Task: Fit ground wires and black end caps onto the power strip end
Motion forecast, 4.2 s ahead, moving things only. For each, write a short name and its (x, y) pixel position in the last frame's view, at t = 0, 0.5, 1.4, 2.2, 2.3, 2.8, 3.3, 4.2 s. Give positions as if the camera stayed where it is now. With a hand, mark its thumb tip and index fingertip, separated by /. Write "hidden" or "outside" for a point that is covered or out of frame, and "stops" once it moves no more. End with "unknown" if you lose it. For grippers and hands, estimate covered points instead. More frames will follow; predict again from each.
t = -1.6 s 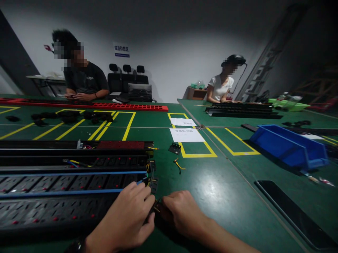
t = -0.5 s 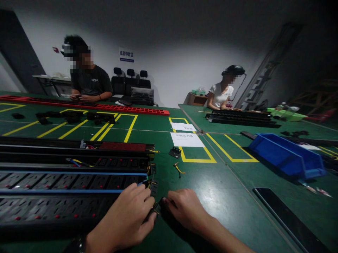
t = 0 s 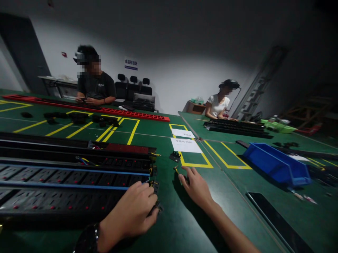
yellow-green ground wire: (177, 172) (170, 177) stops
right hand: (181, 174)/(181, 169) (172, 176)/(173, 174) (164, 162)/(159, 156) (164, 163)/(160, 158) stops

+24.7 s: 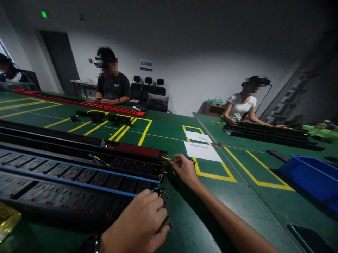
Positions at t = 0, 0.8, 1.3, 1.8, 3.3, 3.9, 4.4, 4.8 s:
black end cap: (191, 161) (191, 161) (192, 159) (188, 159) (173, 163) stops
black end cap: (168, 223) (168, 223) (168, 223) (168, 223) (168, 223) (170, 217) (186, 207) (201, 189)
right hand: (173, 162)/(173, 159) (197, 152)/(196, 157) (195, 157)/(192, 157) (187, 159)/(188, 161) (173, 164)/(171, 163) (176, 205)/(172, 203) (191, 198)/(194, 208) (195, 195)/(197, 203)

